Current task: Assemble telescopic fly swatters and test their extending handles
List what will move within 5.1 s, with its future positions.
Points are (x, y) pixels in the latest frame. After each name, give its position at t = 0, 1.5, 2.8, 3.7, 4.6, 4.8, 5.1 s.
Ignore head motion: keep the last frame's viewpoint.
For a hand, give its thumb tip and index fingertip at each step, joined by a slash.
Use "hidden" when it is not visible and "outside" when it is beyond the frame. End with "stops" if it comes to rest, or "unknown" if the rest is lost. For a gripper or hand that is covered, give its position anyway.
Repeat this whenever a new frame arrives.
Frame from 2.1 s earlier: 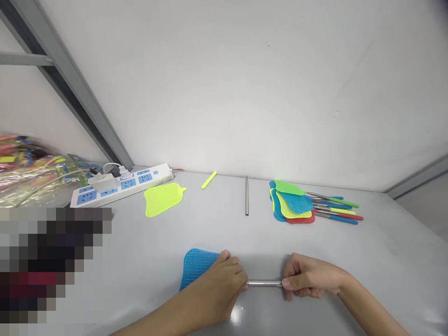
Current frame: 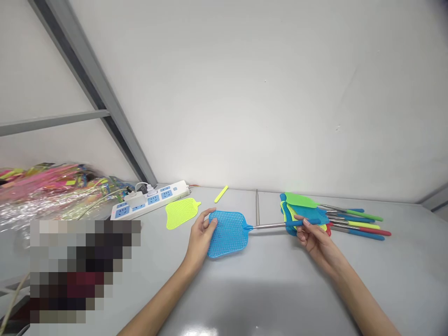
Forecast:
blue fly swatter: (251, 228) (324, 211) (329, 219) (327, 213) (316, 208) stops
neon yellow swatter head: (182, 213) (199, 219) (202, 224) stops
left hand: (218, 218)/(218, 211) (212, 224)/(211, 214) (217, 234)/(216, 219) stops
right hand: (305, 221)/(296, 217) (381, 237)/(388, 233) (360, 231)/(357, 230) (349, 197)/(346, 196) (324, 196)/(325, 197) (286, 198)/(285, 203) (253, 214)/(256, 207)

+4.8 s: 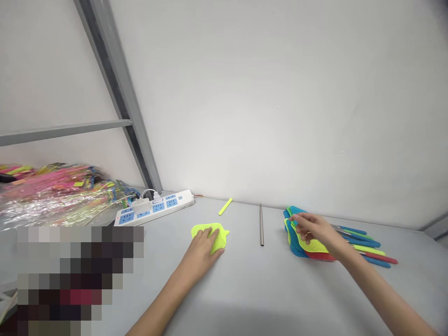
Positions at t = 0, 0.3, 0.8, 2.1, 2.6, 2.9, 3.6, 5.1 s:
neon yellow swatter head: (209, 235) (209, 236) (211, 238) (221, 240) (229, 249) (229, 248) (234, 256) (227, 291)
telescopic metal rod: (262, 226) (262, 225) (266, 231) (270, 229) (271, 237) (274, 235) (280, 243) (283, 258)
left hand: (222, 248)/(223, 232) (222, 249)/(223, 234) (225, 249)/(221, 246) (232, 257)/(224, 229) (238, 263)/(233, 233) (237, 261)/(234, 229) (242, 275)/(240, 232) (242, 259)/(239, 267)
right hand: (294, 216)/(292, 220) (259, 229)/(261, 222) (266, 239)/(263, 227) (286, 244)/(280, 241) (293, 239)/(285, 238) (295, 238)/(288, 237) (301, 237)/(294, 242) (297, 242)/(290, 252)

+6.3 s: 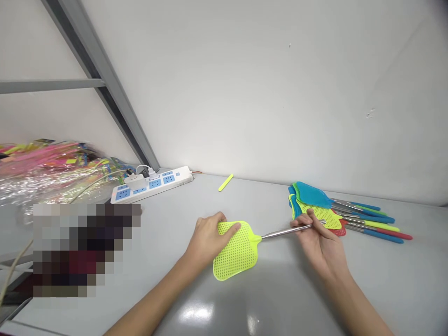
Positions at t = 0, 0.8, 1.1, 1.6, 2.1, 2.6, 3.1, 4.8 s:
neon yellow swatter head: (235, 250) (245, 266) (241, 264) (244, 264) (246, 262) (254, 257) (250, 263) outside
telescopic metal rod: (293, 231) (300, 245) (303, 247) (303, 247) (308, 238) (319, 238) (321, 244) (339, 224)
left hand: (238, 224)/(229, 229) (244, 236)/(245, 245) (243, 235)/(244, 246) (242, 231)/(247, 243) (240, 231)/(252, 239) (245, 235)/(257, 237) (254, 246)/(261, 245) (226, 193)/(223, 187)
right hand: (313, 217)/(315, 212) (314, 223)/(325, 241) (323, 226)/(329, 247) (324, 227)/(328, 248) (332, 220)/(335, 234) (322, 219)/(327, 241) (320, 226)/(324, 249) (326, 217)/(317, 201)

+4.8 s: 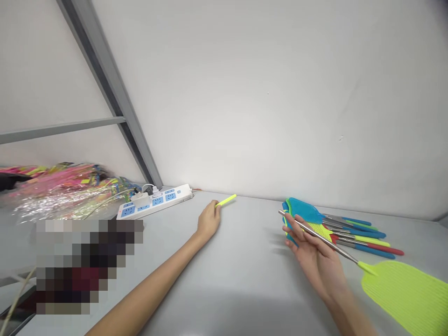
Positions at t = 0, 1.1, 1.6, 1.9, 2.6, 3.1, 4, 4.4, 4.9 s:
neon yellow swatter head: (407, 297) (374, 295) (365, 284) (364, 284) (373, 241) (347, 234) (288, 185) (279, 192) (282, 198)
telescopic metal rod: (318, 237) (296, 242) (295, 244) (293, 245) (301, 249) (288, 259) (255, 237) (250, 245) (251, 250)
neon yellow handle grip: (225, 201) (230, 218) (239, 230) (240, 231) (250, 255) (255, 270) (239, 262) (235, 271) (236, 270)
left hand: (222, 209)/(221, 204) (222, 222)/(229, 226) (228, 232)/(239, 240) (229, 232)/(240, 241) (245, 256)/(245, 277) (252, 274)/(257, 290) (245, 267)/(240, 286) (249, 270)/(235, 293) (251, 270)/(235, 292)
right hand: (308, 230)/(300, 216) (295, 231)/(279, 226) (288, 235)/(277, 230) (286, 235)/(274, 231) (299, 233)/(293, 250) (273, 244)/(267, 259) (258, 201)/(270, 219) (252, 207)/(263, 226) (255, 214)/(265, 235)

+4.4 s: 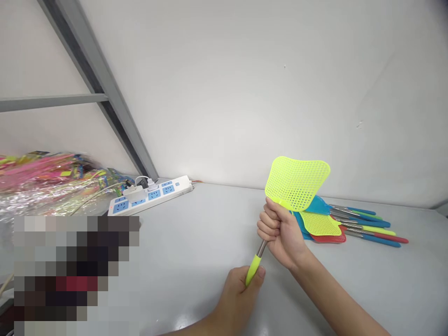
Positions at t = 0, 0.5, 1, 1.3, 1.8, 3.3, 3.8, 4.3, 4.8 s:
neon yellow swatter head: (296, 183) (299, 189) (299, 190) (301, 184) (336, 207) (317, 213) (322, 204) (296, 191) (303, 200)
telescopic metal rod: (265, 242) (266, 247) (265, 246) (266, 235) (273, 259) (277, 260) (279, 259) (264, 238) (264, 247)
neon yellow handle grip: (252, 272) (252, 273) (252, 270) (252, 263) (255, 279) (263, 285) (263, 287) (252, 259) (250, 264)
left hand: (264, 268)/(249, 291) (266, 268)/(249, 291) (262, 269)/(249, 300) (251, 251)/(251, 281) (265, 277)/(257, 294) (265, 265)/(258, 305) (266, 264)/(262, 304) (256, 257)/(252, 275) (257, 263)/(249, 282)
right hand: (267, 200)/(280, 221) (271, 208)/(281, 230) (270, 209)/(279, 232) (271, 201)/(282, 223) (285, 216)/(293, 252) (286, 224)/(290, 259) (282, 220)/(290, 255) (295, 198)/(279, 201) (299, 206)/(290, 215)

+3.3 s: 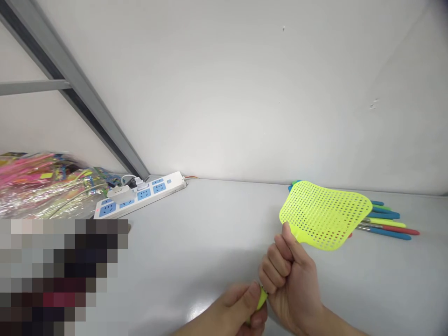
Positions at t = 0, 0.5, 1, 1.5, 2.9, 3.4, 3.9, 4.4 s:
neon yellow swatter head: (323, 215) (330, 204) (299, 188) (307, 199) (295, 202) (264, 191) (165, 210) (173, 233)
telescopic metal rod: (277, 271) (279, 271) (262, 245) (261, 256) (269, 275) (261, 266) (224, 232) (233, 232)
neon yellow handle grip: (260, 301) (260, 304) (248, 266) (246, 273) (253, 321) (261, 316) (263, 252) (282, 237)
left hand: (262, 279)/(255, 322) (263, 278)/(260, 322) (253, 265)/(249, 284) (254, 272)/(246, 293) (266, 285)/(266, 320) (263, 292)/(268, 283) (221, 227)/(231, 228) (208, 222)/(208, 240)
right hand: (287, 227)/(291, 267) (282, 225)/(292, 266) (298, 198)/(279, 202) (302, 207)/(291, 218) (295, 219)/(273, 232) (269, 211)/(242, 228) (250, 236)/(243, 254) (270, 229)/(255, 231)

